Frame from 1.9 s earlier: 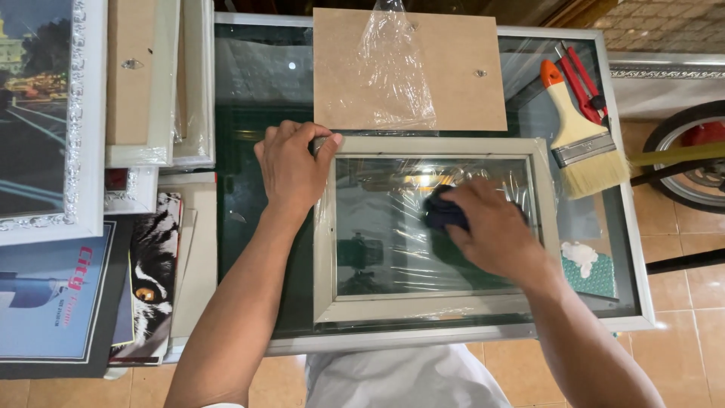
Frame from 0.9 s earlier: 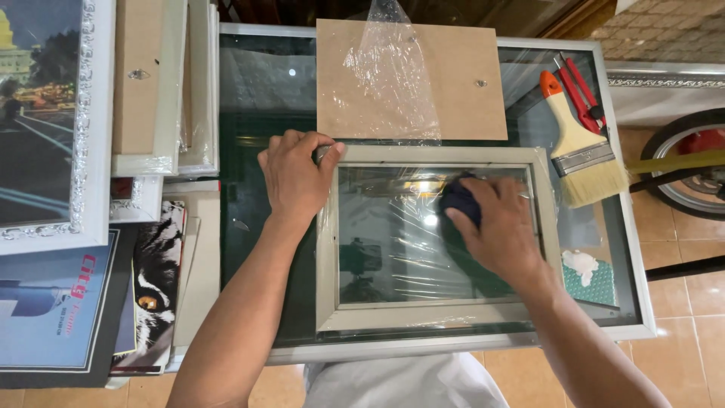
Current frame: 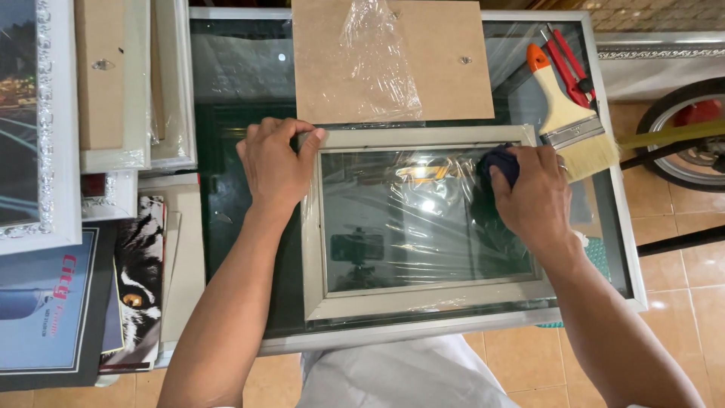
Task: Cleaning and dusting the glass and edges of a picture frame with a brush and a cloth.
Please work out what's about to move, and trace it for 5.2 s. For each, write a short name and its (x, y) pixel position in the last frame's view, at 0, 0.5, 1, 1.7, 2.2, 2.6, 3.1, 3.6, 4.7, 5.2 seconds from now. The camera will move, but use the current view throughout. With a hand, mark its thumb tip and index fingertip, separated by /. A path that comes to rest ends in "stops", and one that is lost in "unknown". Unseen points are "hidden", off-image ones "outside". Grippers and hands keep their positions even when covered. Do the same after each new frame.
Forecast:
dark navy cloth: (501, 170) (329, 177) (347, 252) (361, 215) (449, 171) (501, 212) (367, 244) (484, 227) (467, 204) (358, 188)
right hand: (493, 175)/(511, 155) (337, 191)/(327, 163) (356, 266)/(339, 247) (361, 230)/(354, 201) (452, 185)/(450, 158) (506, 231)/(501, 208) (384, 263)/(364, 225) (494, 247)/(487, 214) (473, 225)/(468, 193) (363, 208)/(359, 176)

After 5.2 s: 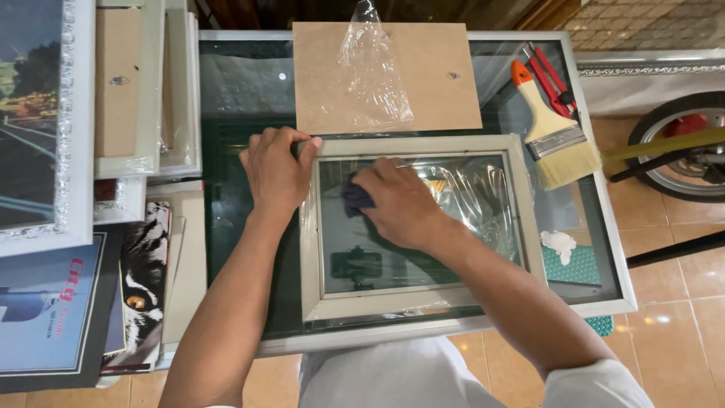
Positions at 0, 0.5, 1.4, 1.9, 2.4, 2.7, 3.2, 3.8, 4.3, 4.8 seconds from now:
dark navy cloth: (359, 194) (427, 198) (427, 184) (408, 176) (398, 179) (335, 175) (469, 180) (387, 191) (404, 197) (404, 205)
right hand: (364, 213)/(360, 183) (432, 217)/(428, 187) (428, 200)/(422, 168) (412, 192)/(405, 161) (396, 196)/(392, 165) (337, 193)/(330, 167) (467, 195)/(470, 164) (391, 210)/(386, 177) (404, 218)/(402, 184) (408, 224)/(401, 193)

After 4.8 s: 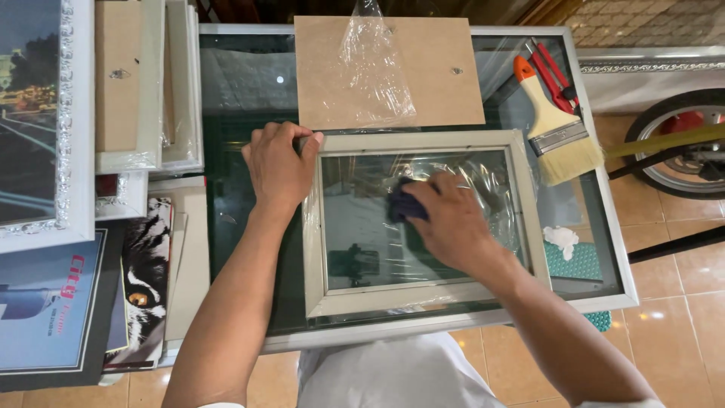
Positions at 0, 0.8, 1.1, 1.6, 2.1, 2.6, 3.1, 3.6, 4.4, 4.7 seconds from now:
dark navy cloth: (408, 202) (351, 230) (490, 239) (336, 250) (486, 233) (328, 228) (480, 204) (330, 168) (388, 217) (391, 238)
left hand: (319, 140)/(308, 142) (314, 142)/(307, 142) (316, 138)/(307, 142) (317, 139)/(306, 141) (314, 141)/(305, 143) (314, 139)/(305, 141) (316, 138)/(307, 142) (312, 137)/(307, 142) (336, 193)/(352, 146) (376, 241)/(382, 187)
right hand: (412, 221)/(404, 190) (360, 250)/(344, 217) (498, 263)/(483, 232) (345, 267)/(324, 243) (489, 255)/(480, 224) (334, 245)/(318, 221) (481, 223)/(476, 191) (338, 183)/(327, 157) (393, 214)/(394, 179) (407, 204)/(402, 163)

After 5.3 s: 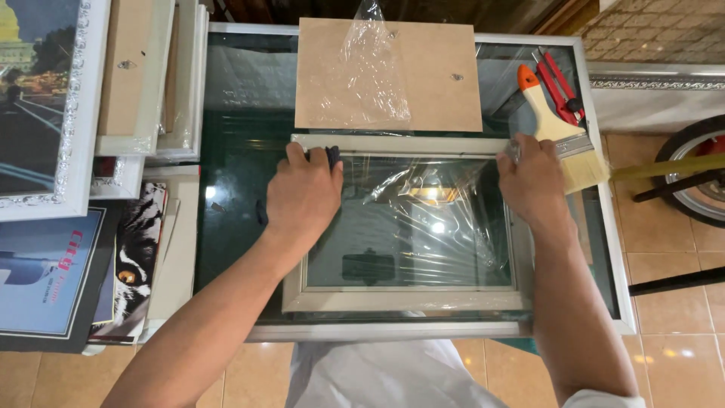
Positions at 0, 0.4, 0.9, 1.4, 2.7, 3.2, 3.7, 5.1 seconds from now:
dark navy cloth: (325, 164) (398, 205) (361, 192) (423, 227) (478, 218) (397, 176) (495, 184) (476, 191)
left hand: (339, 166)/(314, 159) (468, 175)/(445, 166) (368, 182)/(344, 174) (447, 182)/(433, 181) (481, 221)/(463, 207) (401, 179)/(384, 170) (495, 178)/(483, 173) (504, 232)/(505, 242)
right hand: (499, 158)/(516, 141) (504, 166)/(512, 142) (502, 164)/(519, 163) (503, 165)/(517, 161) (504, 167)/(519, 155) (504, 168)/(517, 149) (509, 170)/(514, 150) (505, 166)/(519, 147)

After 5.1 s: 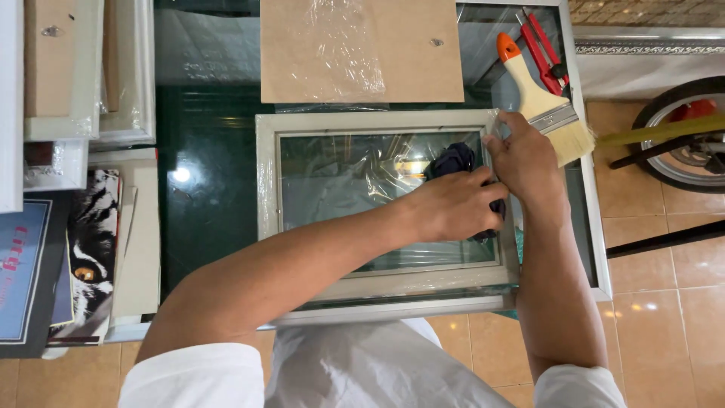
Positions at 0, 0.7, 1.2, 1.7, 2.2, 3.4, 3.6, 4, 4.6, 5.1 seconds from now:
dark navy cloth: (459, 170) (363, 174) (469, 146) (323, 154) (464, 180) (358, 185) (439, 160) (362, 169) (454, 159) (311, 192)
left hand: (488, 211)/(489, 221) (353, 188)/(368, 162) (469, 158)/(470, 133) (328, 165)/(313, 150) (465, 133)/(459, 128) (364, 213)/(397, 214) (467, 185)/(485, 192) (365, 182)/(361, 154) (473, 136)/(468, 123) (300, 161)/(273, 150)

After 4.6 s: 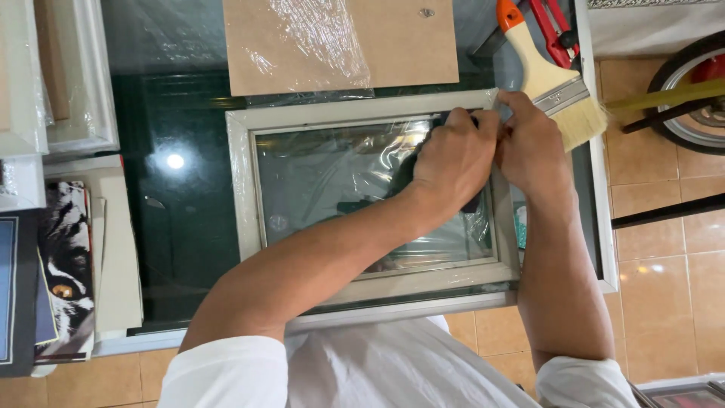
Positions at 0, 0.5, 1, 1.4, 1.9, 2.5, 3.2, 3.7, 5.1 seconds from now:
dark navy cloth: (453, 153) (297, 195) (464, 179) (325, 203) (454, 212) (322, 239) (467, 238) (394, 230) (470, 150)
left hand: (475, 128)/(469, 113) (284, 162)/(253, 152) (471, 125)/(458, 118) (321, 179)/(290, 163) (467, 180)/(462, 154) (299, 249)/(331, 229) (452, 224)/(478, 230) (378, 226)/(404, 218) (450, 155)/(468, 129)

